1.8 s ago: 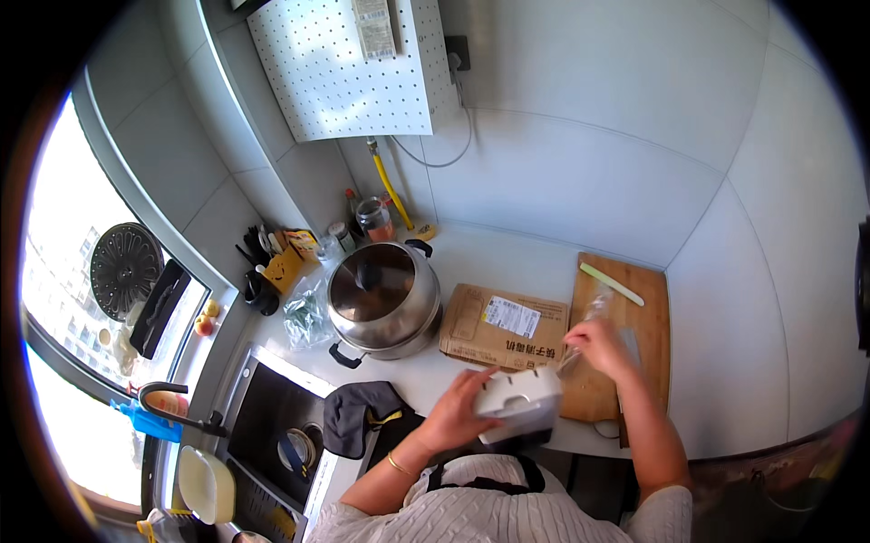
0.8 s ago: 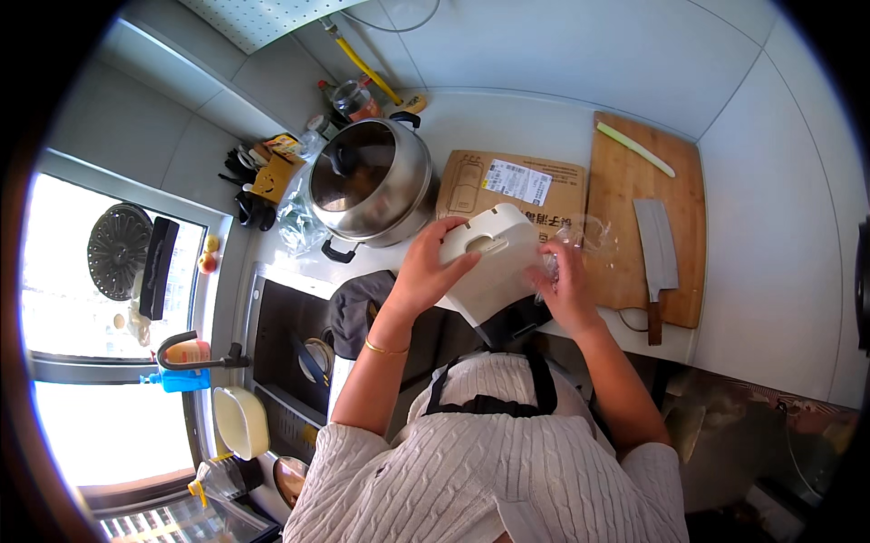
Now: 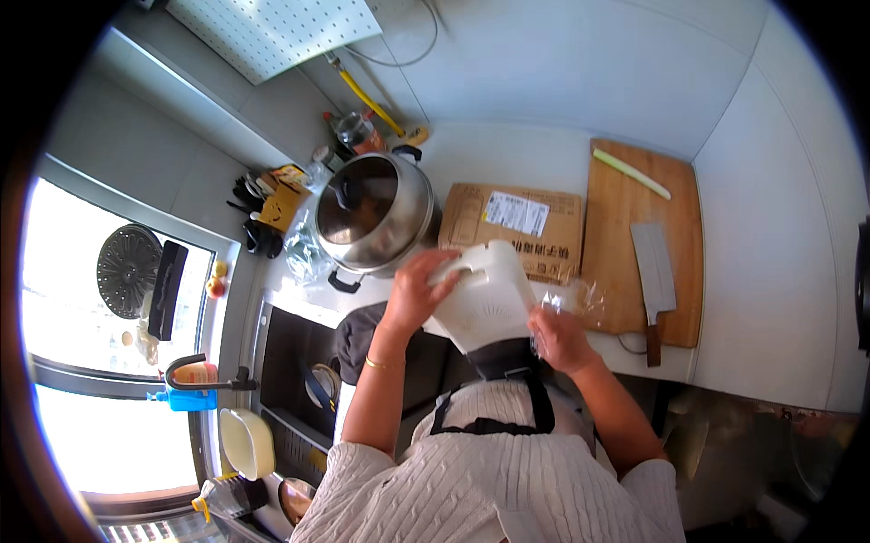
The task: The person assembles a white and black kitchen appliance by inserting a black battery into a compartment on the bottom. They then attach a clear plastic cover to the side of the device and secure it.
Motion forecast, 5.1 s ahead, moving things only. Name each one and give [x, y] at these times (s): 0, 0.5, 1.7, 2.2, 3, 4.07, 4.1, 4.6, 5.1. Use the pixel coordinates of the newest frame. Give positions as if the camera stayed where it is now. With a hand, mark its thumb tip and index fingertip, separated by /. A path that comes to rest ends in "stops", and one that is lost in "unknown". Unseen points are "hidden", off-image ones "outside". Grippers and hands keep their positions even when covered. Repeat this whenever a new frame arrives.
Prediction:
white appliance with black lid: [487, 304] [482, 331] [458, 276] [456, 279] [452, 277] [522, 245] [526, 244] [548, 238] [550, 243]
clear plastic bag: [568, 304] hidden [587, 307] [596, 314] [609, 350] [580, 335] [580, 335] [580, 335] [549, 326]
white paper leaflet: hidden hidden [493, 280] [491, 276] [480, 276] [547, 246] [550, 246] [567, 239] hidden
left hand: [457, 277]/[454, 254] [440, 331]/[481, 301] [366, 282]/[367, 245] [373, 281]/[369, 252] [373, 265]/[368, 241] [435, 254]/[415, 215] [437, 251]/[416, 212] [460, 241]/[440, 202] [460, 268]/[445, 247]
right hand: [528, 328]/[535, 325] [512, 360]/[516, 356] [560, 331]/[568, 318] [574, 342]/[578, 331] [618, 365]/[620, 358] [530, 283]/[542, 247] [532, 285]/[540, 251] [554, 271]/[578, 242] [551, 243]/[592, 217]

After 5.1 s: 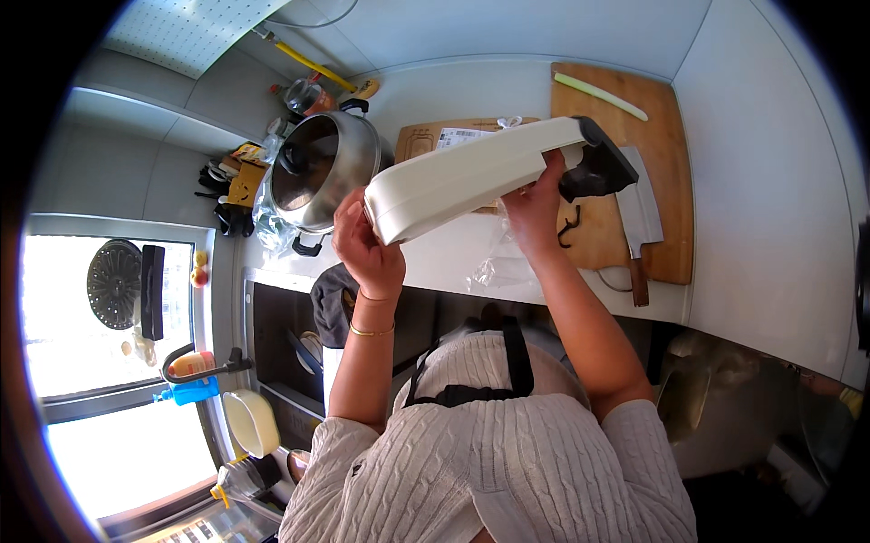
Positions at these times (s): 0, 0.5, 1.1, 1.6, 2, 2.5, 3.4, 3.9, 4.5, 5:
white appliance with black lid: [487, 172] [474, 170] [490, 206] [524, 203] [500, 161] [470, 162] [514, 163] [551, 167] [530, 166] [528, 168]
clear plastic bag: [500, 265] [498, 252] [476, 272] [493, 254] [507, 238] [530, 234] [654, 342] [714, 416] [685, 385] [681, 385]
white paper leaflet: hidden hidden hidden hidden hidden [592, 140] [668, 211] stops
left hand: [386, 213]/[358, 194] [364, 224]/[336, 198] [400, 229]/[358, 225] [459, 280]/[458, 282] [428, 245]/[399, 207] [418, 241]/[404, 211] [462, 239]/[471, 215] [496, 246]/[506, 222] [484, 238]/[490, 217] [477, 234]/[486, 216]
right hand: [494, 173]/[541, 139] [504, 164]/[525, 139] [490, 188]/[502, 175] [529, 179]/[528, 161] [512, 163]/[513, 145] [586, 168]/[584, 161] [725, 328]/[718, 316] [737, 483]/[739, 473] [693, 386]/[705, 398] [684, 406]/[684, 415]

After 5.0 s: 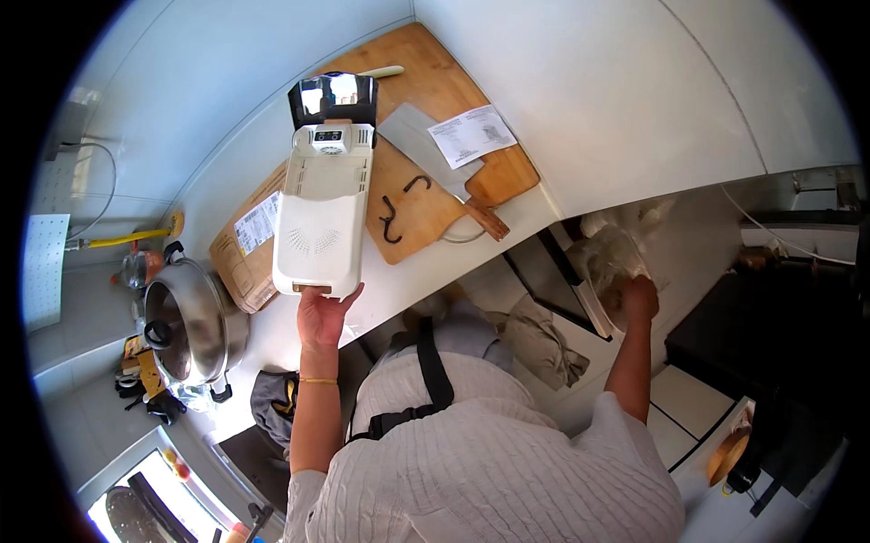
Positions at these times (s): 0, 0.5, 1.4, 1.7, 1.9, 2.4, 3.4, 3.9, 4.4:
white appliance with black lid: [325, 197] [329, 200] [356, 201] [407, 203] [432, 233] [378, 285] [427, 280] [398, 283] [390, 288]
left hand: [322, 287]/[322, 263] [315, 282]/[305, 267] [359, 320]/[349, 287] [365, 351]/[359, 282] [326, 346]/[313, 251] [306, 259]/[324, 245] [316, 241]/[342, 215] [291, 237]/[312, 208] [258, 256]/[301, 217]
right hand: [628, 280]/[635, 286] [545, 231]/[547, 221] [412, 128]/[432, 105] [489, 118]/[488, 109] [491, 148]/[491, 128] [368, 222]/[377, 201] [465, 220]/[462, 187] [431, 226]/[459, 209] [401, 263]/[394, 220]

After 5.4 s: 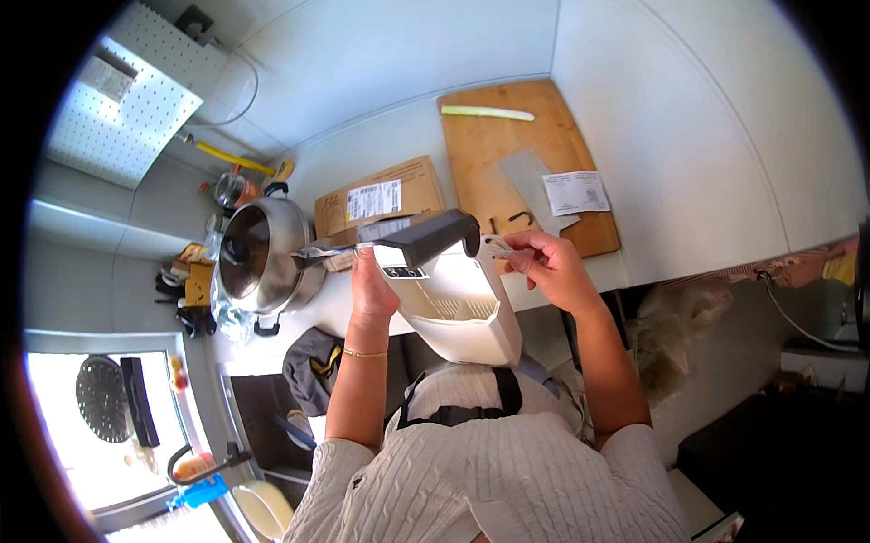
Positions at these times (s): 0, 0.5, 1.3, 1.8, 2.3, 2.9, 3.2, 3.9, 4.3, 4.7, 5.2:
white appliance with black lid: [442, 288] [375, 363] [420, 442] [454, 429] [493, 411] [485, 405] [481, 401] [483, 403] [478, 401] [490, 405] [489, 409]
small black rectangular piece: hidden hidden [480, 310] [480, 310] [480, 310] [480, 310] [480, 310] [480, 310] [491, 319] [490, 337] [487, 340]
clear plastic cover piece: [498, 248] hidden hidden [486, 343] [486, 343] [491, 337] [487, 320] [499, 311] [489, 308] [489, 327] [483, 337]
left hand: [357, 241]/[381, 223] [312, 351]/[322, 327] [390, 429]/[392, 422] [431, 429]/[424, 425] [475, 417]/[467, 416] [473, 408]/[464, 404] [468, 405]/[460, 402] [469, 407]/[461, 405] [465, 405]/[458, 402] [479, 410]/[471, 408] [477, 415]/[470, 412]
right hand: [510, 257]/[502, 244] [485, 297]/[476, 298] [515, 377]/[514, 377] [503, 370]/[504, 368] [512, 348]/[511, 339] [498, 342]/[500, 328] [489, 322]/[491, 319] [498, 312]/[502, 305] [492, 316]/[491, 306] [498, 331]/[493, 320] [489, 338]/[485, 334]

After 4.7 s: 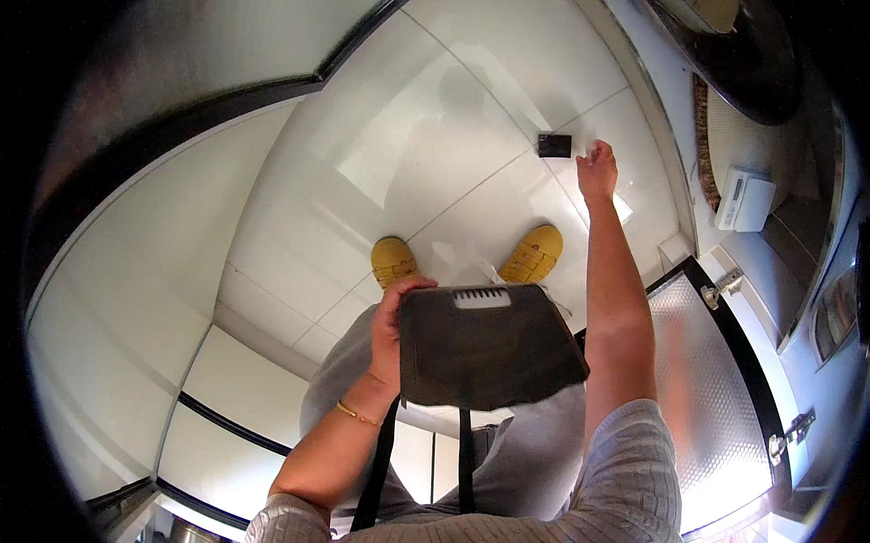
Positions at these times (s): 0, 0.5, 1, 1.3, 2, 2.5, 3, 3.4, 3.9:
white appliance with black lid: [487, 346] [476, 353] [469, 450] outside hidden hidden hidden hidden hidden
small black rectangular piece: [553, 145] [546, 144] [653, 358] outside hidden hidden hidden hidden hidden
clear plastic cover piece: [590, 147] [567, 143] [692, 413] hidden hidden hidden hidden hidden hidden
left hand: [443, 318]/[428, 283] [425, 317]/[412, 287] [411, 426]/[407, 400] outside unknown
right hand: [577, 159]/[593, 141] [560, 151]/[563, 138] [630, 389]/[643, 323] outside unknown

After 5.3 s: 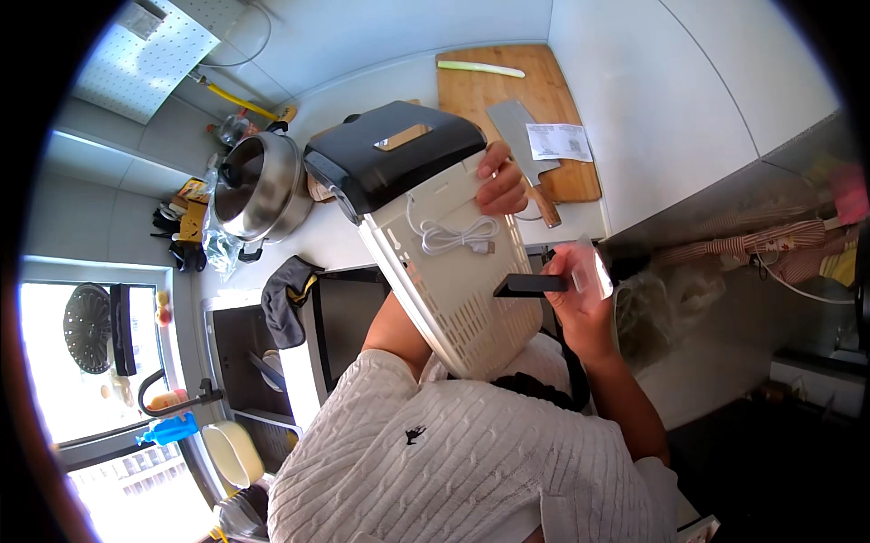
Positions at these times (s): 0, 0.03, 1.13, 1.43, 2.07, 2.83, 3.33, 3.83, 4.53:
white appliance with black lid: [435, 238] [435, 238] [423, 262] [420, 266] [415, 265] [424, 253] [389, 229] [404, 225] [429, 201]
small black rectangular piece: [530, 285] [531, 281] [519, 299] [526, 298] [530, 298] [529, 340] [535, 310] [471, 201] [524, 191]
clear plastic cover piece: [593, 269] [593, 269] [551, 274] [556, 273] [570, 268] [538, 289] [570, 268] [546, 166] [580, 199]
left hand: [457, 171]/[479, 173] [457, 173]/[480, 174] [431, 177]/[433, 179] [402, 181]/[402, 184] [394, 189]/[393, 196] [427, 178]/[441, 183] [391, 153]/[405, 160] [428, 168]/[458, 183] [390, 158]/[425, 145]
right hand: [543, 288]/[556, 253] [544, 284]/[557, 249] [528, 285]/[536, 259] [532, 294]/[538, 269] [542, 292]/[548, 271] [536, 325]/[518, 305] [548, 299]/[542, 272] [493, 191]/[495, 156] [536, 198]/[559, 167]

